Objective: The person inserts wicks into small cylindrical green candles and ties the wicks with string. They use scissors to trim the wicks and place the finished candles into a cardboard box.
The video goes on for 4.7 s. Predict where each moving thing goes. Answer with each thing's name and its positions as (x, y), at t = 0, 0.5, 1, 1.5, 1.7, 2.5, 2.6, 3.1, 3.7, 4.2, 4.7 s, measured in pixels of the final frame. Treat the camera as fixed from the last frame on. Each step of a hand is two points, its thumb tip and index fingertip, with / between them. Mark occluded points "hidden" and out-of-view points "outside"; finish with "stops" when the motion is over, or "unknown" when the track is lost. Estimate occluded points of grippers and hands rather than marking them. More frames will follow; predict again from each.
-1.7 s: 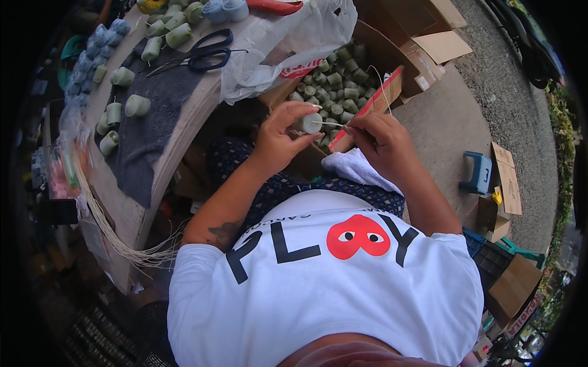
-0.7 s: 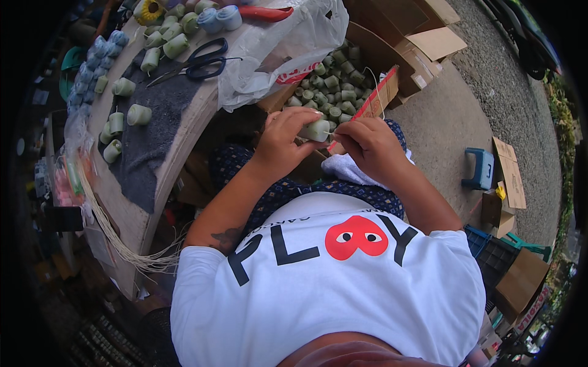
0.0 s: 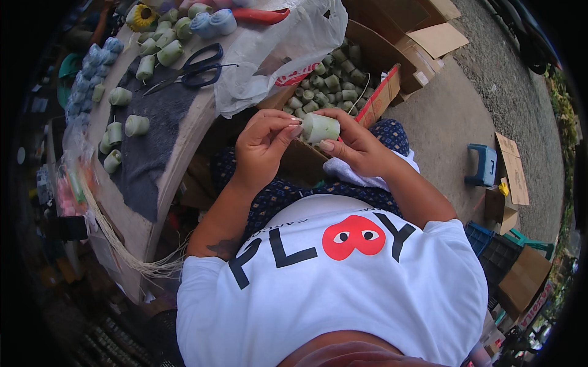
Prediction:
long white wick string: (298, 123) (309, 64) (380, 67) (425, 84) (443, 75) (321, 126) (321, 129) (322, 146) (273, 131) (287, 75) (360, 70)
small green candle: (321, 128) (365, 51) (366, 50) (368, 47) (361, 48) hidden hidden hidden hidden hidden hidden
small green candle: hidden hidden hidden hidden hidden (269, 136) (270, 139) (279, 144) (306, 133) (333, 65) (340, 51)
left hand: (296, 134)/(294, 124) (254, 89)/(250, 79) (331, 118)/(331, 107) (339, 127)/(345, 119) (341, 124)/(346, 118) (271, 154)/(267, 122) (273, 157)/(269, 125) (279, 161)/(278, 129) (300, 155)/(287, 110) (261, 84)/(259, 74) (295, 77)/(303, 76)
right hand: (321, 149)/(313, 118) (360, 48)/(362, 33) (388, 94)/(377, 90) (508, 129)/(492, 113) (563, 140)/(554, 106) (358, 135)/(351, 126) (358, 139)/(350, 131) (351, 151)/(341, 144) (333, 150)/(329, 130) (343, 77)/(341, 54) (377, 85)/(367, 91)

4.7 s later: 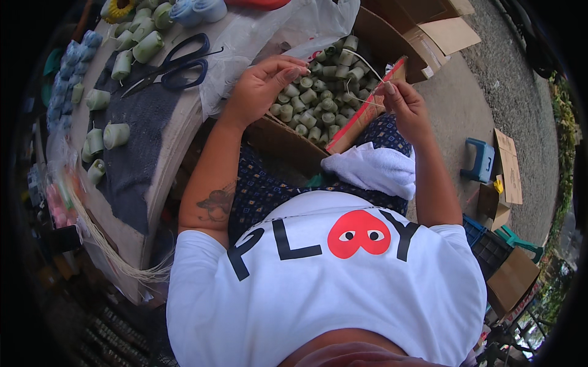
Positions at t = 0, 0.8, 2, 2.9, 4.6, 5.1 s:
long white wick string: (369, 67) (345, 110) (327, 143) (294, 90) hidden (414, 87)
small green candle: (350, 44) hidden hidden hidden hidden (327, 91)
small green candle: hidden (289, 102) (296, 122) (366, 57) hidden (335, 104)
left hand: (295, 72)/(305, 70) (277, 93)/(288, 95) (278, 113)/(291, 109) (251, 100)/(278, 68) (287, 117)/(285, 115) (303, 112)/(286, 102)
right hand: (387, 86)/(375, 90) (367, 130)/(363, 123) (343, 155)/(341, 147) (364, 67)/(371, 43) unknown

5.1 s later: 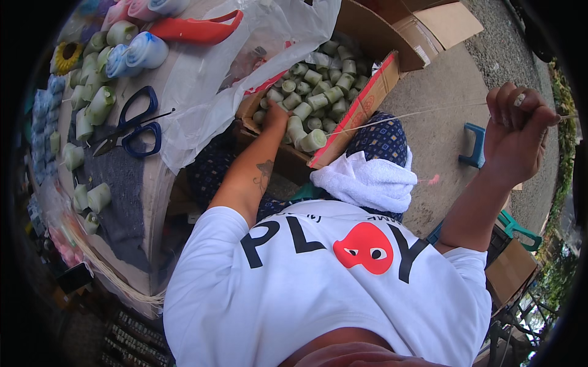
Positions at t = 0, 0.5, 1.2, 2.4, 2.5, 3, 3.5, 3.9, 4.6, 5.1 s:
long white wick string: (409, 115) (295, 150) (296, 227) (289, 223) (291, 225) (252, 194) (311, 250) (188, 350) (382, 130) (375, 119)
small green candle: hidden (259, 138) (236, 183) (246, 194) (251, 196) (286, 187) (316, 160) (345, 65) (342, 86) (342, 86)
left hand: (290, 112)/(272, 103) (244, 159)/(251, 121) (208, 218)/(223, 174) (225, 233)/(230, 190) (230, 234)/(234, 190) (252, 233)/(259, 202) (290, 249)/(293, 259) (106, 361)/outside (278, 108)/(280, 101) (269, 113)/(262, 108)
right hand: (549, 118)/(519, 104) (346, 179)/(326, 168) (332, 240)/(325, 231) (313, 236)/(310, 229) (313, 236)/(309, 230) (303, 224)/(300, 215) (269, 223)/(277, 163) (333, 82)/(347, 55) (412, 121)/(386, 120) (399, 118)/(382, 112)

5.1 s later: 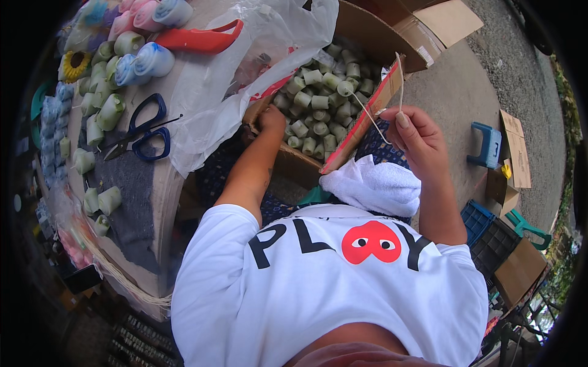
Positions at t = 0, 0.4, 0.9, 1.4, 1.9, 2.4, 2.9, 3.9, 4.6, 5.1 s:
long white wick string: (377, 121) (357, 103) (295, 216) (292, 228) (289, 230) (290, 224) (305, 216) (333, 214) (331, 241) (337, 249)
small green candle: hidden (284, 127) (242, 198) (248, 206) (248, 215) (249, 212) (277, 220) (318, 216) (313, 236) (319, 240)
left hand: (276, 118)/(270, 114) (278, 127)/(279, 120) (218, 206)/(241, 178) (235, 213)/(251, 194) (235, 216)/(254, 204) (238, 215)/(255, 201) (283, 229)/(271, 202) (331, 221)/(322, 207) (322, 232)/(320, 237) (326, 241)/(329, 239)
right hand: (401, 120)/(383, 115) (375, 132)/(364, 122) (324, 225)/(321, 218) (314, 238)/(315, 232) (310, 240)/(310, 236) (311, 235)/(311, 231) (307, 223)/(304, 216) (334, 236)/(333, 228) (345, 250)/(336, 241) (356, 249)/(348, 242)

